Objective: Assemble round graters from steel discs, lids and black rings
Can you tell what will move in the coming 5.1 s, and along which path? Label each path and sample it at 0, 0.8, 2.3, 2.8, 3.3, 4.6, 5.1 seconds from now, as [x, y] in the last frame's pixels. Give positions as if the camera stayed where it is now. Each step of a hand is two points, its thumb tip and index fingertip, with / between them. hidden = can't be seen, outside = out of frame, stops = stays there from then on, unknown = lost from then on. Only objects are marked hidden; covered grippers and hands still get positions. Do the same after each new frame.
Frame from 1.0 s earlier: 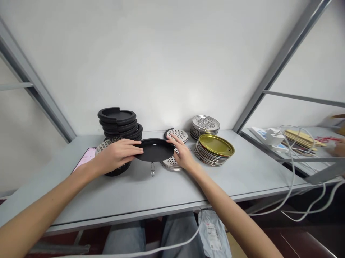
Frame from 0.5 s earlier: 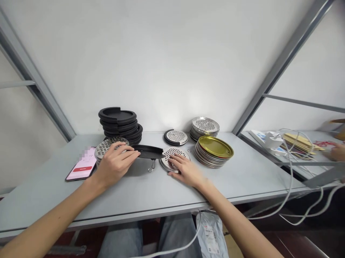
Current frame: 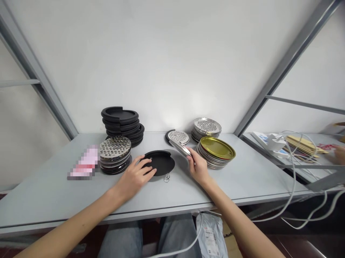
black plastic ring holder: [158, 163] [159, 152] [158, 156] [159, 157] [159, 158] [160, 157] [160, 155]
silver perforated round grater tin: [181, 149] [169, 156] [161, 155] [161, 156] [160, 156] [161, 154] [161, 152]
left hand: [148, 171]/[156, 171] [152, 165]/[153, 150] [156, 170]/[151, 147] [157, 171]/[152, 148] [157, 171]/[153, 149] [158, 170]/[153, 151] [155, 162]/[153, 150]
right hand: [188, 158]/[185, 147] [172, 172]/[165, 165] [166, 158]/[163, 147] [170, 166]/[170, 146] [168, 167]/[168, 147] [170, 160]/[171, 143] [175, 153]/[172, 144]

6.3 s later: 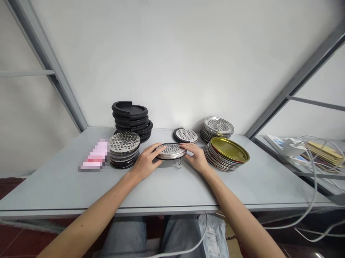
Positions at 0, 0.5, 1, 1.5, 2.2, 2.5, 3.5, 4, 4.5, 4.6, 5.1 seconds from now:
black plastic ring holder: [171, 153] [171, 152] [172, 150] [183, 135] [186, 135] stops
silver perforated round grater tin: [172, 150] [172, 149] [172, 146] [183, 131] stops
left hand: [160, 158]/[166, 147] [160, 156]/[166, 148] [160, 152]/[162, 144] [159, 154]/[161, 145] [162, 158]/[165, 153] [161, 157]/[165, 153] [159, 156]/[162, 152] [161, 160]/[162, 155] stops
right hand: [183, 153]/[179, 146] [183, 152]/[180, 145] [182, 152]/[183, 143] [194, 139]/[191, 133] [191, 139]/[188, 135] [190, 141]/[188, 134] [174, 159]/[171, 153] stops

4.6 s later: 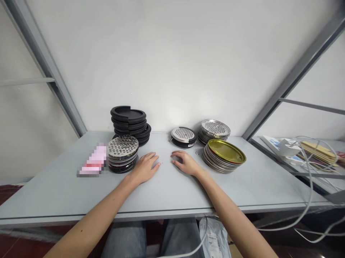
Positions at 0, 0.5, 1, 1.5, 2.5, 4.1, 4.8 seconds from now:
shiny gold metal lid: [226, 151] [226, 151] [228, 151] [226, 148] [167, 160] [169, 156] [169, 155]
right hand: [173, 161]/[170, 157] [173, 159]/[170, 157] [204, 146]/[203, 143] [216, 151]/[215, 152] [170, 172]/[165, 171] [175, 163]/[172, 162] [175, 162]/[172, 162]

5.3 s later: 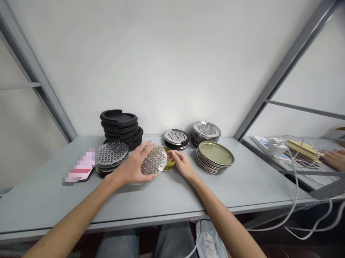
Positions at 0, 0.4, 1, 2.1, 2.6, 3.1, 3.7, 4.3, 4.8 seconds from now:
shiny gold metal lid: [167, 159] [162, 161] [160, 162] stops
perforated steel disc: [153, 161] [166, 151] [174, 148] [163, 159] [163, 160] [162, 162] stops
left hand: [153, 173]/[155, 143] [159, 165]/[158, 144] [153, 172]/[154, 173] [153, 170]/[152, 151] [154, 170]/[155, 154] [154, 170]/[154, 160] [154, 171]/[153, 163] [156, 177]/[152, 168] [157, 179]/[152, 170]
right hand: [171, 153]/[166, 155] [178, 148]/[175, 148] [185, 146]/[183, 146] [175, 152]/[173, 151] [176, 155]/[172, 152] [172, 156]/[170, 154] [169, 158]/[169, 155] [170, 160]/[168, 159] [168, 161]/[168, 158]

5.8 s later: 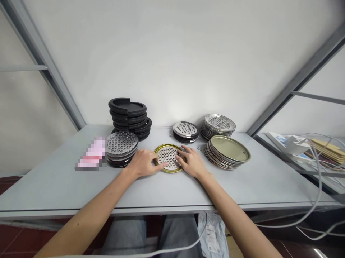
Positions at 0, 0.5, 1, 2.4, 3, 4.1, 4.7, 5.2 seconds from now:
shiny gold metal lid: [169, 158] [166, 168] stops
perforated steel disc: [169, 158] [166, 168] stops
left hand: [166, 164]/[159, 162] [165, 161]/[163, 154] [167, 169]/[163, 155] [161, 186]/[165, 153] stops
right hand: [176, 157]/[176, 151] [174, 163]/[170, 155] [174, 160]/[171, 155] [168, 164]/[166, 155] [169, 163]/[168, 149] [169, 165]/[166, 154] [171, 160]/[167, 155] [171, 160]/[168, 150]

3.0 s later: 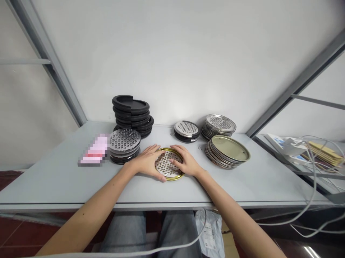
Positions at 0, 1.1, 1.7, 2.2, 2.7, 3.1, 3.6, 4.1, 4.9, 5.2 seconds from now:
shiny gold metal lid: [169, 164] [169, 164] [169, 164] [169, 163] [170, 163] [170, 163] [170, 163] [170, 163] [169, 155] [169, 154]
perforated steel disc: [168, 164] [169, 165] [169, 164] [169, 163] [169, 163] [168, 163] [168, 163] [168, 163] [169, 155] [168, 154]
right hand: [171, 161]/[170, 147] [170, 162]/[168, 152] [173, 158]/[168, 153] [172, 158]/[170, 148] [169, 159]/[168, 148] [165, 161]/[166, 151] [161, 160]/[166, 153] [162, 158]/[165, 152] [178, 148]/[178, 144] [179, 148]/[177, 144]

